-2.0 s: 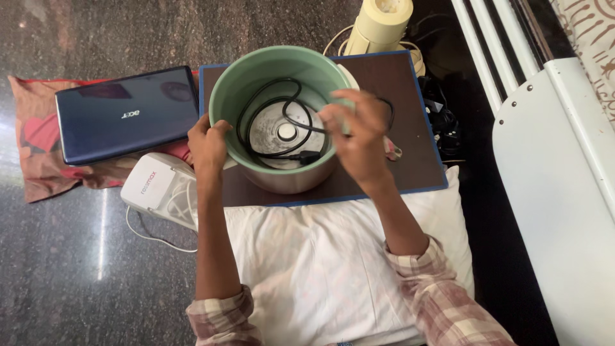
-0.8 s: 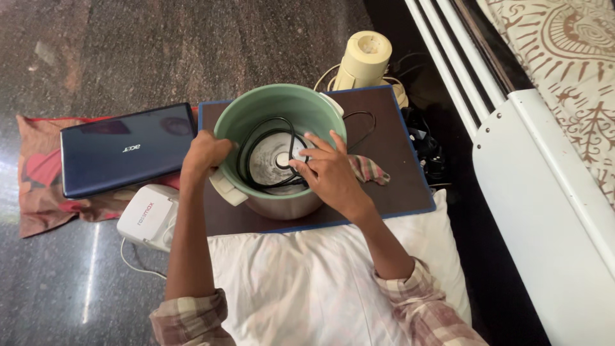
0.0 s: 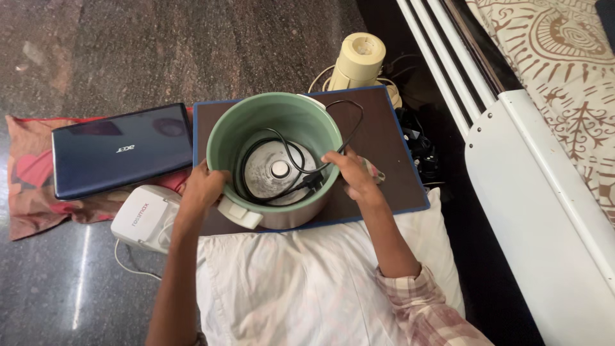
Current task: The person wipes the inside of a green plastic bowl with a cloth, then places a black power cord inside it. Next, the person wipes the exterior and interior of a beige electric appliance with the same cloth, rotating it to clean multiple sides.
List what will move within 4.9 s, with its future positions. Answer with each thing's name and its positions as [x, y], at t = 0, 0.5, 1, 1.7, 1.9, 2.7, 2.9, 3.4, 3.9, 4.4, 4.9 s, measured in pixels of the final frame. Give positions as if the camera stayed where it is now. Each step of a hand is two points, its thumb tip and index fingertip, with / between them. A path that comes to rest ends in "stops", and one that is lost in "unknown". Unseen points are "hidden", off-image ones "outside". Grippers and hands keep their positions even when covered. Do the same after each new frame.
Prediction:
green-lined cooker pot: [275, 159] [186, 215] [70, 294] [83, 329] [138, 296] stops
black power cord: [284, 167] [195, 212] [74, 301] [53, 323] [85, 289] stops
beige mixer grinder base: [358, 64] [358, 64] [358, 64] [358, 64] [358, 64] [360, 71] [362, 69] [358, 65] [353, 69] [326, 26] [309, 125]
left hand: [227, 175]/[226, 168] [180, 274]/[170, 260] [160, 290]/[152, 277] [167, 270]/[157, 258] [188, 257]/[177, 246] [302, 172]/[294, 157] [302, 172]/[295, 156] [308, 172]/[300, 153] [309, 170]/[302, 150] [311, 175]/[301, 158] [283, 187]/[267, 175]
right hand: [325, 158]/[325, 146] [209, 189]/[219, 137] [345, 122]/[344, 122] [365, 132]/[368, 129] [369, 128]/[372, 124] [348, 91]/[374, 63] [350, 90]/[375, 64] [350, 85]/[372, 61] [351, 85]/[370, 62] [339, 53]/[359, 20] [320, 148]/[321, 106]

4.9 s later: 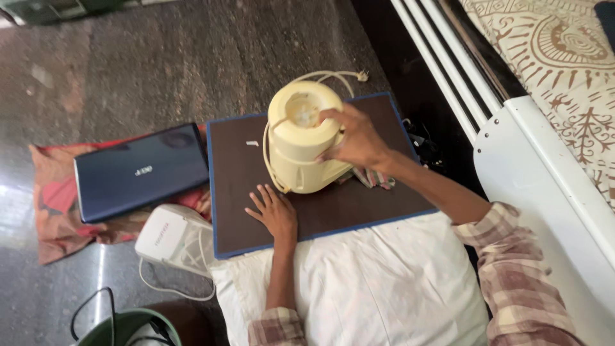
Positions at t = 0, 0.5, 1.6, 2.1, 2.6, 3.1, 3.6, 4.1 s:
beige mixer grinder base: [307, 139] [291, 147] [282, 140] [282, 140] [290, 140] [294, 140] [297, 150] [297, 148]
pink and green striped cloth: [373, 178] [373, 178] [340, 161] [356, 151] [348, 157] [348, 157] [369, 143] [322, 148]
left hand: [280, 196]/[263, 185] [288, 192]/[261, 186] [254, 194]/[241, 192] [246, 187]/[239, 185] [264, 128]/[235, 117] [274, 116]/[242, 95] [265, 125]/[253, 92] [267, 123]/[258, 93]
right hand: [319, 162]/[320, 120] [307, 162]/[298, 123] [354, 166]/[355, 151] [367, 155]/[366, 146] [362, 157]/[359, 150] [359, 158]/[363, 144] [378, 147]/[375, 136] [324, 155]/[325, 133]

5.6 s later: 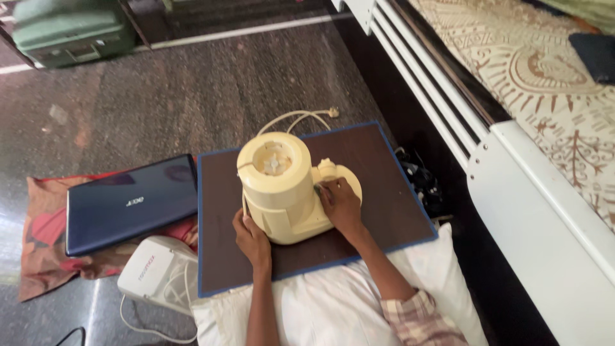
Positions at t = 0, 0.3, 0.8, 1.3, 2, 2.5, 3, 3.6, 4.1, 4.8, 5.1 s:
pink and green striped cloth: [321, 189] [323, 188] [319, 186] [324, 183] [309, 207] [312, 142] [316, 193] [316, 195] [316, 196] [316, 198] [318, 189]
left hand: [245, 216]/[242, 209] [246, 210]/[250, 205] [242, 215]/[248, 209] [243, 214]/[251, 208] [242, 214]/[248, 210] [244, 213]/[249, 209] [245, 213]/[250, 209] [249, 222]/[247, 204] [242, 232]/[239, 235] [244, 200]/[246, 193] [242, 211]/[241, 207]
right hand: [321, 191]/[321, 184] [323, 187]/[325, 180] [319, 190]/[322, 179] [325, 186]/[329, 182] [306, 218]/[311, 204] [328, 153]/[317, 144] [322, 185]/[320, 177] [322, 186]/[318, 180] [321, 189]/[317, 183] [320, 191]/[314, 178] [322, 185]/[316, 179]

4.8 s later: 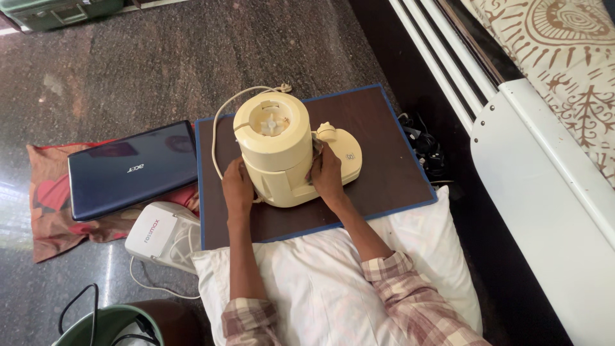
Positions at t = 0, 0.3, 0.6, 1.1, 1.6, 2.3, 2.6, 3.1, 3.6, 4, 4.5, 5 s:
pink and green striped cloth: [314, 161] [316, 153] [317, 144] [313, 176] [331, 146] [347, 142] [348, 143] [329, 142] [268, 111] [263, 124] [260, 109] [261, 113]
left hand: [242, 166]/[244, 159] [241, 177]/[241, 174] [249, 176]/[251, 172] stops
right hand: [318, 155]/[312, 141] [321, 148]/[315, 142] [319, 143]/[311, 134] [319, 171]/[322, 167] [333, 160]/[329, 140] [350, 147]/[356, 129] [340, 158]/[342, 137] [338, 145]/[331, 123] [255, 129]/[266, 114] [251, 133]/[264, 125] [255, 118]/[253, 109] [247, 128]/[257, 121]

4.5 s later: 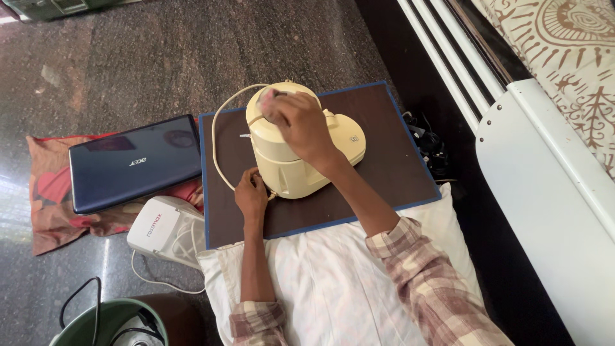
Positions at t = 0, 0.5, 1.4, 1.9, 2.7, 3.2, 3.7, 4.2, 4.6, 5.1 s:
pink and green striped cloth: [271, 102] [271, 106] [274, 99] [283, 92] [312, 110] [312, 156] [322, 158] [323, 163] [324, 162] [334, 152]
right hand: [265, 111]/[264, 102] [257, 121]/[267, 114] [271, 107]/[269, 108] [290, 88]/[287, 82] [313, 116]/[306, 110] [311, 167]/[308, 151] [327, 156]/[327, 140] [328, 159]/[329, 149] [328, 158]/[329, 147] [342, 142]/[338, 137]

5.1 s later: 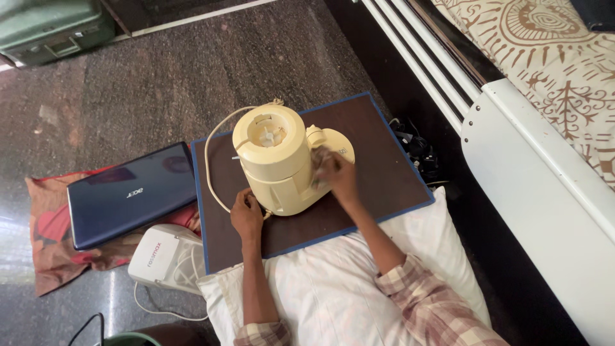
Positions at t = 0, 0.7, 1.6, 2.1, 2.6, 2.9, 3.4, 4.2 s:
pink and green striped cloth: [323, 165] [312, 168] [277, 151] [257, 146] [254, 195] [258, 192] [250, 123] [251, 128]
right hand: [330, 155]/[325, 151] [314, 177]/[317, 156] [286, 179]/[278, 161] [253, 168]/[247, 152] [270, 217]/[260, 206] [271, 208]/[259, 196] [247, 145]/[242, 121] [246, 148]/[243, 128]

